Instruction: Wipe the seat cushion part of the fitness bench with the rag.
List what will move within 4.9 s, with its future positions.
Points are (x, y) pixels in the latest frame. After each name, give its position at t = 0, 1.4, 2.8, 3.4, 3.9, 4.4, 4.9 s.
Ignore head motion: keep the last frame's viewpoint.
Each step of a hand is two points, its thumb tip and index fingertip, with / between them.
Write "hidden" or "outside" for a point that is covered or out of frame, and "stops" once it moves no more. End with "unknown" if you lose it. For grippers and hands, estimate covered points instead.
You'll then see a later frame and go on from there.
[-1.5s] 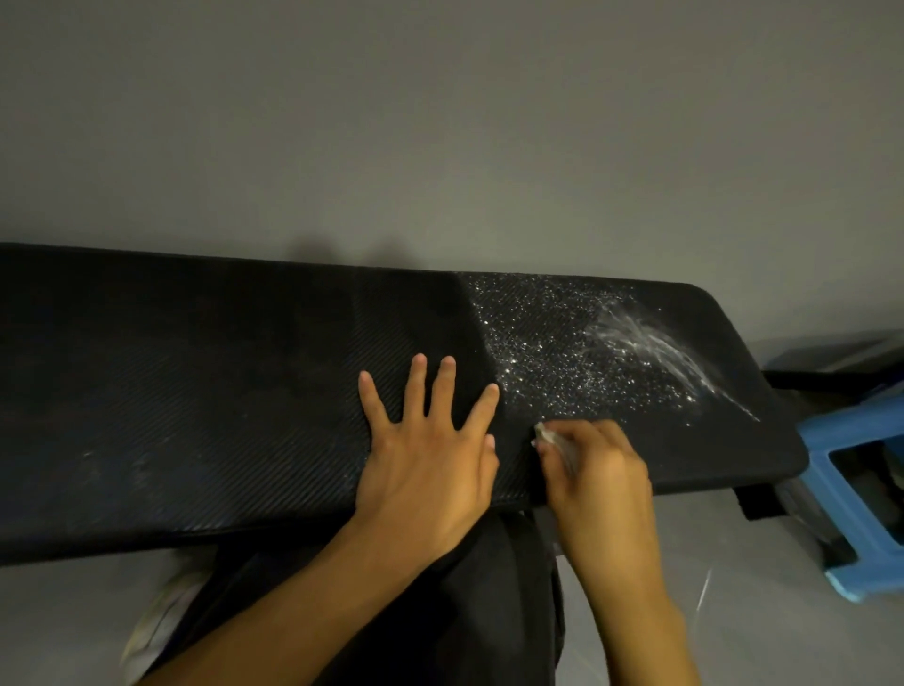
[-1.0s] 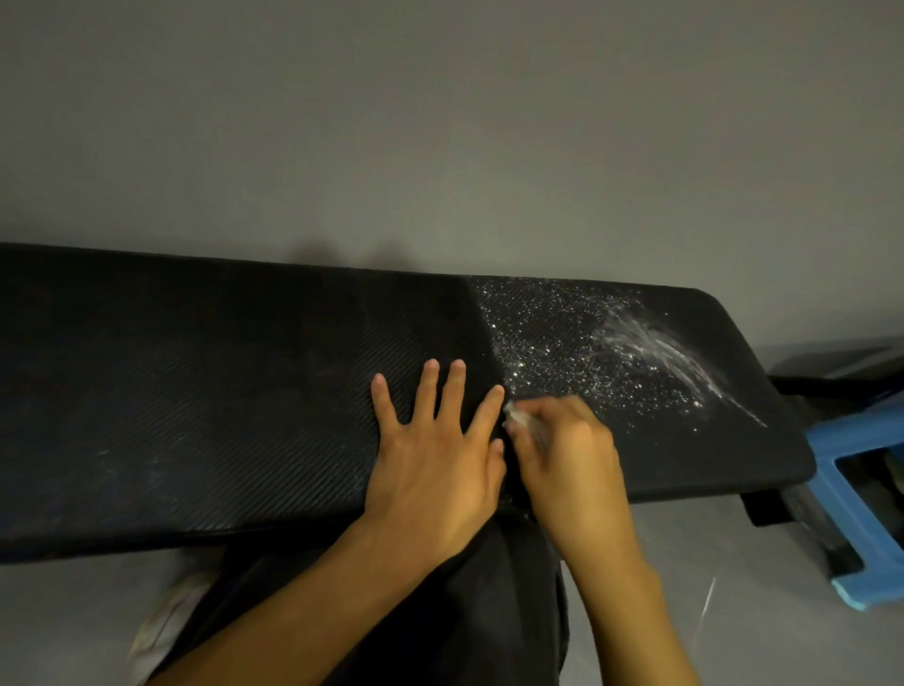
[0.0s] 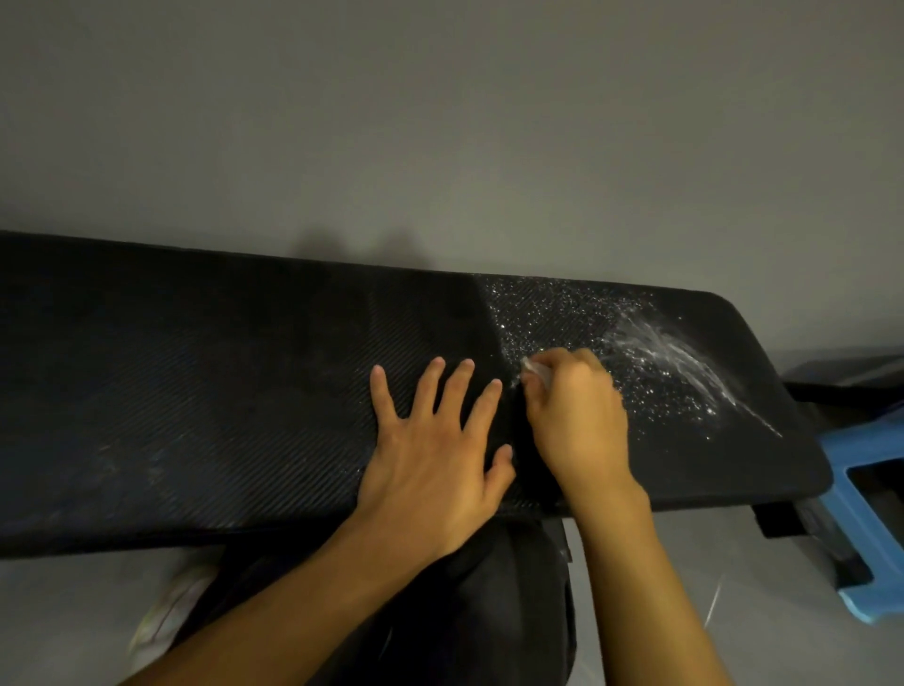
small whitish rag: (537, 371) (527, 359) (490, 335) (504, 277) (463, 288) (534, 449) (617, 479)
left hand: (503, 450)/(483, 386) (500, 448)/(469, 381) (500, 450)/(468, 385) (501, 450)/(468, 385) (500, 450)/(467, 386) (508, 466)/(491, 409) (513, 464)/(507, 413)
right hand: (529, 365)/(533, 356) (517, 352)/(521, 342) (477, 333)/(474, 321) (509, 280)/(510, 274) (456, 286)/(455, 283) (513, 442)/(502, 426) (598, 477)/(596, 461)

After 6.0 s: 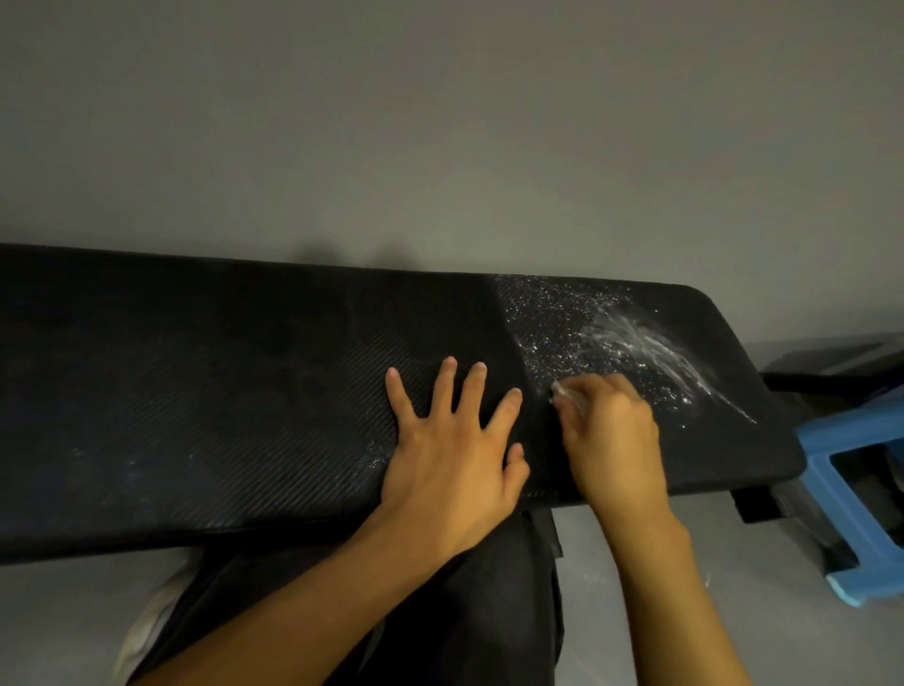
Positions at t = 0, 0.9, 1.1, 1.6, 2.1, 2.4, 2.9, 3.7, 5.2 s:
small whitish rag: (569, 395) (542, 376) (550, 361) (535, 336) (520, 344) (520, 302) (500, 294) (495, 309) (615, 411)
left hand: (513, 445)/(504, 392) (512, 445)/(496, 390) (512, 446)/(495, 390) (512, 446)/(493, 391) (513, 448)/(493, 393) (512, 446)/(491, 389) (515, 448)/(492, 392) (515, 447)/(491, 391) (558, 433)/(585, 388)
right hand: (562, 393)/(563, 384) (531, 371)/(530, 362) (545, 357)/(546, 351) (529, 337)/(532, 327) (510, 344)/(508, 332) (518, 307)/(526, 297) (495, 298)/(499, 289) (491, 307)/(489, 302) (604, 406)/(602, 394)

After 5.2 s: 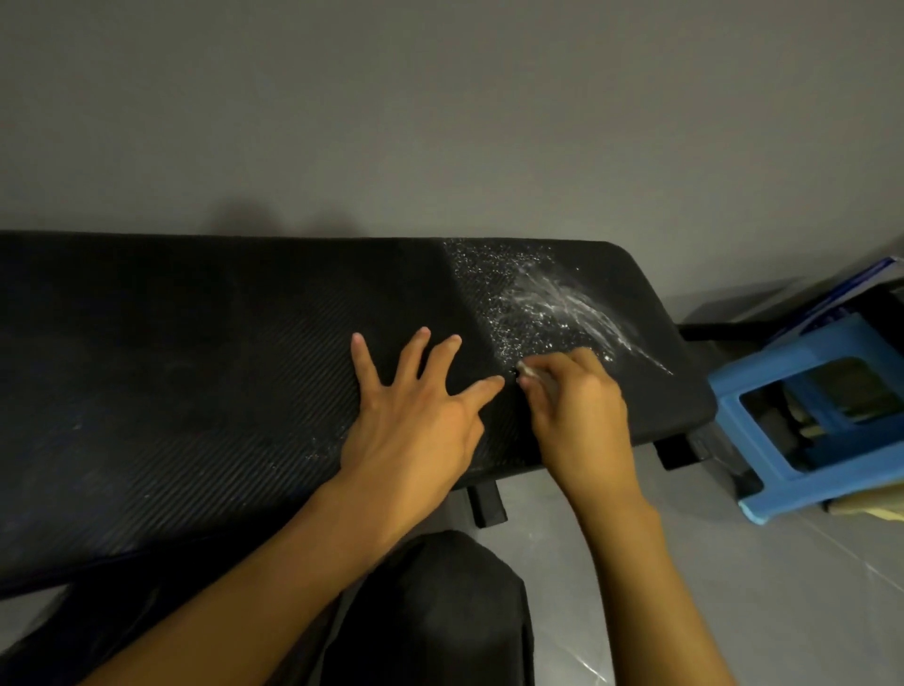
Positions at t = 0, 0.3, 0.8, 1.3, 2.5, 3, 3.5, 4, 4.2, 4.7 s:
small whitish rag: (537, 376) (544, 364) (529, 342) (517, 357) (521, 312) (494, 323) (513, 329) (490, 286) (491, 328) (497, 308)
left hand: (478, 407)/(504, 356) (471, 407)/(491, 374) (456, 410)/(479, 375) (451, 415)/(472, 378) (483, 394)/(484, 365) (480, 398)/(461, 359) (481, 394)/(453, 341) (481, 391)/(448, 336) stops
right hand: (525, 373)/(524, 360) (532, 359)/(531, 349) (522, 339)/(519, 328) (502, 357)/(496, 343) (518, 307)/(514, 301) (479, 322)/(477, 312) (495, 328)/(495, 321) (484, 285)/(482, 276) (470, 326)/(469, 315) (481, 304)/(479, 296)

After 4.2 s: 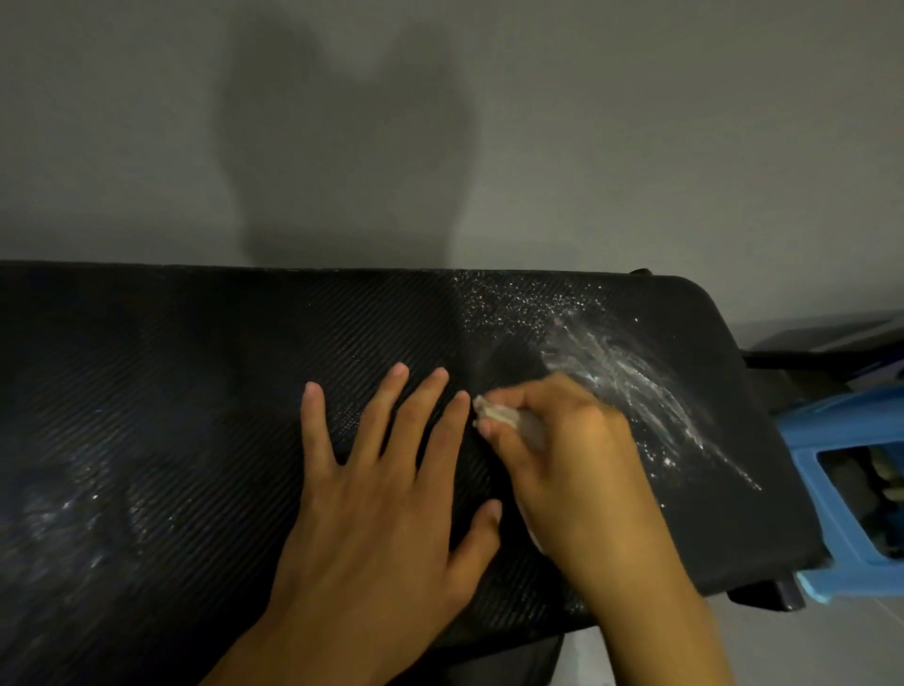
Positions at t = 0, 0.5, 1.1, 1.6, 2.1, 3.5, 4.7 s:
small whitish rag: (508, 419) (521, 386) (480, 307) (471, 313) (473, 295) (590, 556) (553, 453)
left hand: (487, 510)/(447, 410) (488, 510)/(446, 410) (486, 507)/(442, 409) (486, 502)/(444, 405) (484, 504)/(440, 408) (472, 500)/(478, 430) (470, 498)/(478, 428)
right hand: (480, 414)/(480, 395) (499, 380)/(498, 364) (469, 307)/(473, 298) (456, 306)/(455, 291) (449, 290)/(454, 284) (558, 552)/(554, 521) (525, 445)/(526, 419)

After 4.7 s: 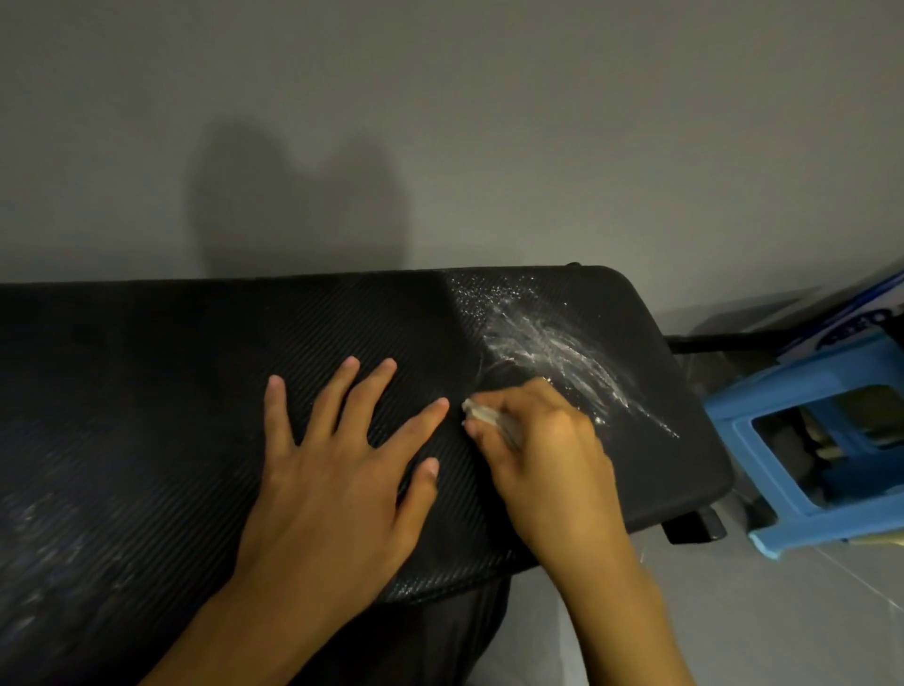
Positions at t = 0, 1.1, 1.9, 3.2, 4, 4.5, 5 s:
small whitish rag: (493, 419) (474, 374) (489, 362) (475, 288) (574, 422) (573, 440) (619, 449)
left hand: (424, 466)/(429, 408) (425, 470)/(430, 411) (427, 470)/(430, 411) (426, 468)/(431, 411) (434, 459)/(450, 411) (507, 433)/(517, 392) (506, 437)/(514, 394)
right hand: (468, 414)/(468, 393) (460, 368)/(457, 351) (466, 357)/(467, 344) (469, 289)/(475, 277) (551, 421)/(549, 398) (555, 438)/(551, 417) (594, 443)/(593, 428)

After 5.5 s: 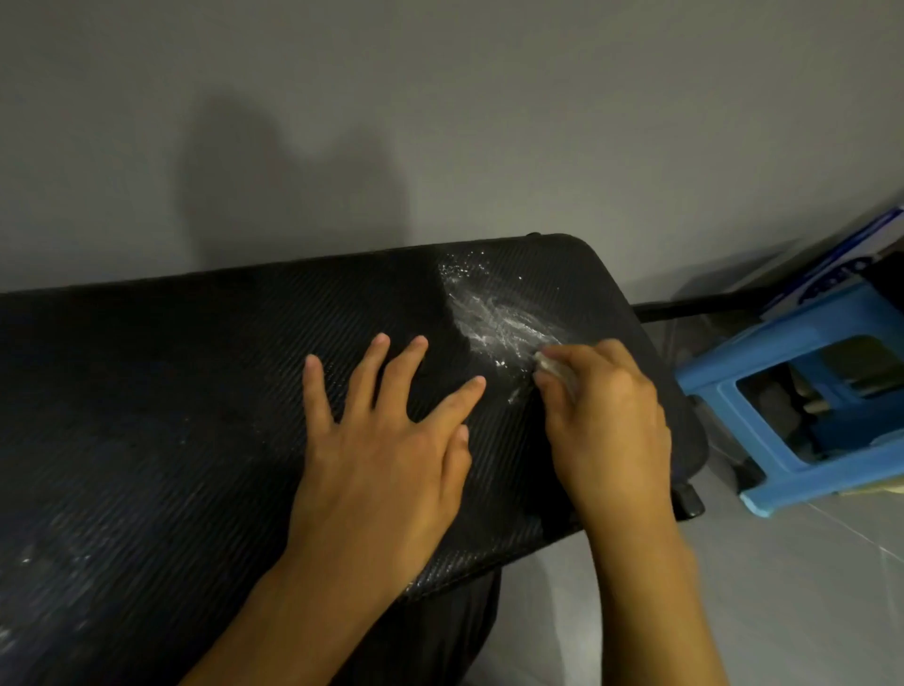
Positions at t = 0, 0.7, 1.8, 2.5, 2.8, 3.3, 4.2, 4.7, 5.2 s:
small whitish rag: (557, 369) (550, 351) (514, 323) (527, 400) (499, 363) (483, 328) (458, 311) (467, 280) (497, 238)
left hand: (454, 430)/(466, 383) (454, 432)/(467, 384) (455, 436)/(467, 388) (455, 436)/(463, 391) (453, 437)/(450, 384) (453, 437)/(447, 385) (455, 441)/(449, 396) stops
right hand: (540, 367)/(541, 346) (537, 348)/(540, 329) (499, 321)/(499, 305) (529, 475)/(497, 386) (484, 366)/(493, 350) (465, 330)/(475, 327) (443, 305)/(449, 307) (451, 260)/(466, 273) (497, 227)/(512, 249)

